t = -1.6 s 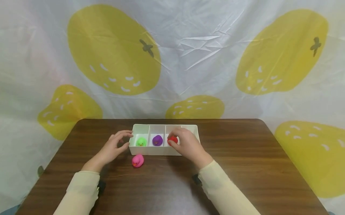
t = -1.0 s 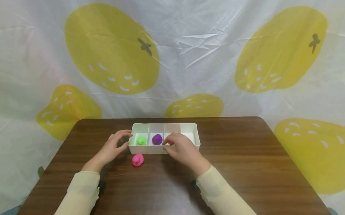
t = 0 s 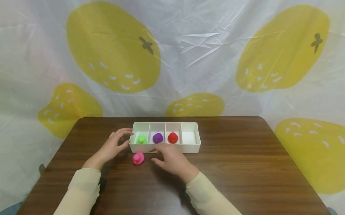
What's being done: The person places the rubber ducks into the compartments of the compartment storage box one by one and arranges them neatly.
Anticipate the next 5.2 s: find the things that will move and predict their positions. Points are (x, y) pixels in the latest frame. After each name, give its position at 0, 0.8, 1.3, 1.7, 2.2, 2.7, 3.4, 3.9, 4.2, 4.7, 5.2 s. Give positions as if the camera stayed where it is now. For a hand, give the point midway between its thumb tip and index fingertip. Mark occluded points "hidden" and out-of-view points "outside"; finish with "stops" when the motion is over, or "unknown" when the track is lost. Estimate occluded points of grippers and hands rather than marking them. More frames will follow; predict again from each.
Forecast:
pink rubber duck: (139, 158) (139, 158) (139, 158) (138, 159) (138, 159) (138, 159) (138, 159) (140, 159) (141, 159) (143, 158) (145, 156)
right hand: (154, 152) (143, 153) (141, 152) (140, 154) (141, 155) (140, 155) (140, 156) (143, 156) (143, 156) (145, 154) (148, 152)

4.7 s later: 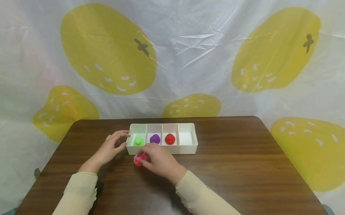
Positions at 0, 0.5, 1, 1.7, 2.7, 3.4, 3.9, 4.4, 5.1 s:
pink rubber duck: (140, 159) (142, 157) (147, 154) (153, 150) (161, 145) (170, 141) (175, 139) (180, 138) (185, 137)
right hand: (142, 156) (145, 154) (150, 151) (156, 148) (164, 143) (172, 139) (177, 136) (182, 135) (187, 134)

